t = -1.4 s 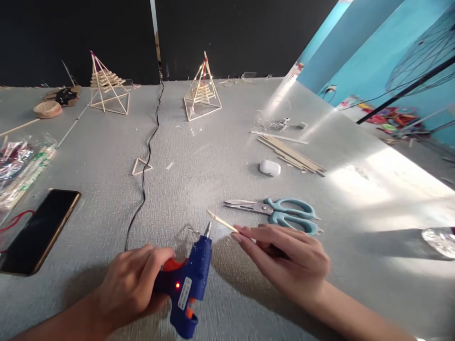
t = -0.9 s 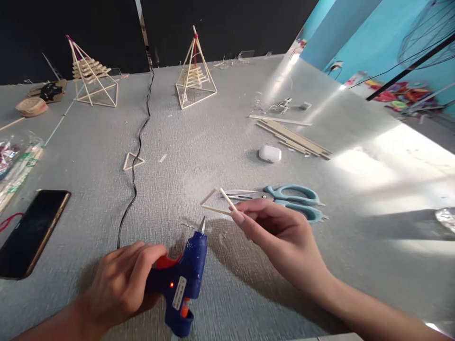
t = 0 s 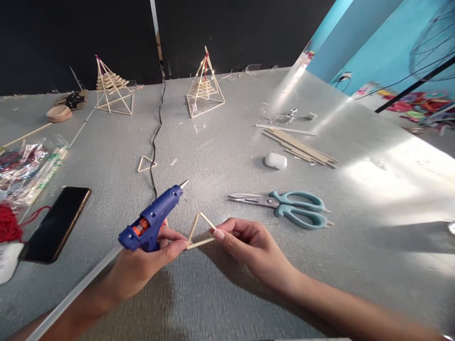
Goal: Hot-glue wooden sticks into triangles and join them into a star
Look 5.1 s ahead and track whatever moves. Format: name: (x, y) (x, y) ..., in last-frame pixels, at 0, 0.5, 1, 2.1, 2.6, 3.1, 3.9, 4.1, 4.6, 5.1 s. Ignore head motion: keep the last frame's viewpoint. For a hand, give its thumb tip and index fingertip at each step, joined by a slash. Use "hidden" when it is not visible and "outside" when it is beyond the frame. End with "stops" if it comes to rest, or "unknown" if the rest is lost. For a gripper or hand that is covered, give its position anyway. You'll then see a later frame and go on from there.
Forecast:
blue hot glue gun: (151, 219) (151, 220) hidden (154, 222) (157, 230) (157, 230) (162, 250) (178, 265) (182, 268) (183, 269)
larger wooden stick triangle: (201, 233) (197, 234) (198, 236) (196, 236) (197, 241) (198, 268) (219, 210) (224, 209) (226, 219) (225, 222)
right hand: (213, 233)/(215, 244) (209, 235)/(215, 247) (215, 239)/(221, 252) (213, 236)/(210, 244) (213, 243)/(211, 249) (234, 271)/(221, 264) (234, 223)/(236, 234) (243, 225)/(244, 230) (247, 235)/(242, 238) (247, 239)/(241, 239)

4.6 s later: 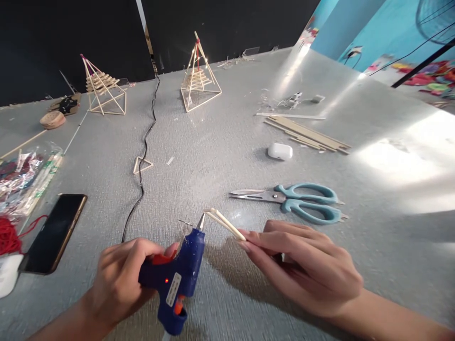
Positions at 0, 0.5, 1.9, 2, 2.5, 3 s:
blue hot glue gun: (179, 278) (180, 280) (179, 280) (179, 281) (180, 289) (179, 281)
larger wooden stick triangle: (223, 223) (222, 227) (221, 228) (218, 232) (212, 239) (223, 224)
left hand: (161, 262)/(160, 258) (161, 257)/(160, 263) (166, 256)/(156, 266) (166, 258)/(156, 265) stops
right hand: (247, 240)/(240, 245) (247, 244)/(239, 247) (246, 245)/(241, 250) (245, 248)/(236, 250) (248, 256)/(233, 249) (250, 240)/(245, 246)

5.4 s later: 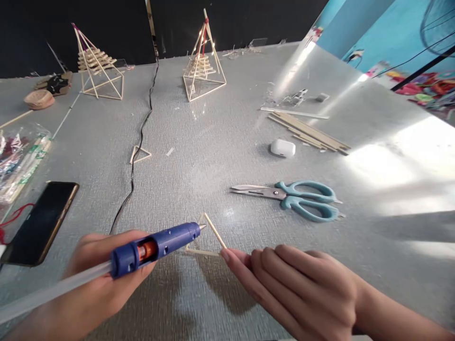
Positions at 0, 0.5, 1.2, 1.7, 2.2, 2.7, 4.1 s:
blue hot glue gun: hidden (168, 273) (138, 193) (141, 198) (140, 194) (206, 162) (231, 179)
larger wooden stick triangle: (206, 240) (205, 236) (201, 228) (130, 236) (145, 242) (119, 218) (118, 190)
right hand: (235, 263)/(230, 266) (237, 277)/(223, 266) (224, 245)/(223, 246) (151, 283)/(148, 265) (131, 225)/(137, 219) (190, 190)/(189, 189) (213, 199)/(212, 204)

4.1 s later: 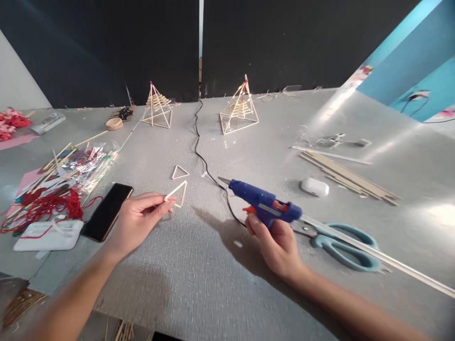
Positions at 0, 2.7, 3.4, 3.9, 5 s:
blue hot glue gun: (264, 204) hidden (254, 253) hidden (249, 256)
larger wooden stick triangle: (178, 195) (190, 214) stops
left hand: (172, 205)/(172, 214) (184, 228)/(189, 226) (184, 228)/(189, 227) (186, 231)/(189, 228) (183, 228)/(189, 224)

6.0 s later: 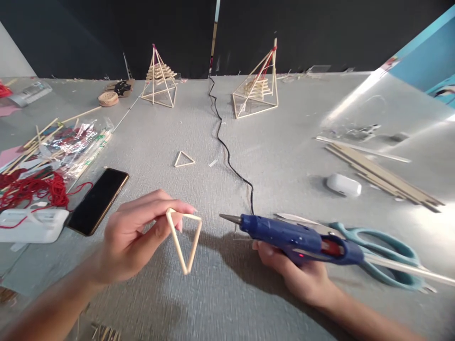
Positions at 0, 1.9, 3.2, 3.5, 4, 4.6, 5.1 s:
blue hot glue gun: hidden (277, 251) (284, 251) (281, 248) (283, 253) (287, 251) (291, 247)
larger wooden stick triangle: (185, 235) (183, 243) (176, 236) (180, 242) (177, 238) (176, 236) (177, 240)
left hand: (177, 224)/(194, 215) (179, 218)/(193, 225) (179, 213)/(188, 221) (183, 217)/(193, 228) (180, 212)/(187, 226) (178, 215)/(185, 222) (178, 217)/(188, 228)

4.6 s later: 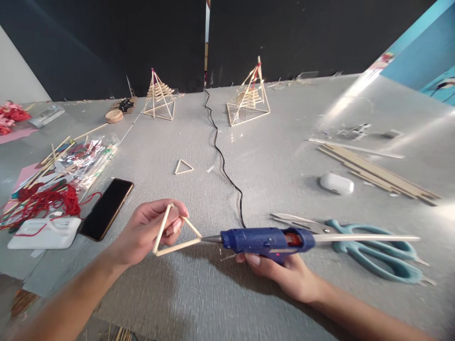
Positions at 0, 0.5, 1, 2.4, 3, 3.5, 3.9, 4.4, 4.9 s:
blue hot glue gun: (268, 242) (272, 238) hidden (239, 213) (213, 217) (210, 213) (200, 210) stops
larger wooden stick triangle: (175, 233) (176, 237) (175, 238) (166, 211) (190, 234) (175, 209) (196, 248) outside (293, 286)
left hand: (176, 215)/(183, 222) (177, 217)/(185, 227) (175, 218)/(185, 227) (164, 197)/(175, 198) (178, 222)/(191, 213) (165, 216)/(176, 212) (180, 261)/(190, 249) outside/(229, 322) (302, 303)/(267, 315)

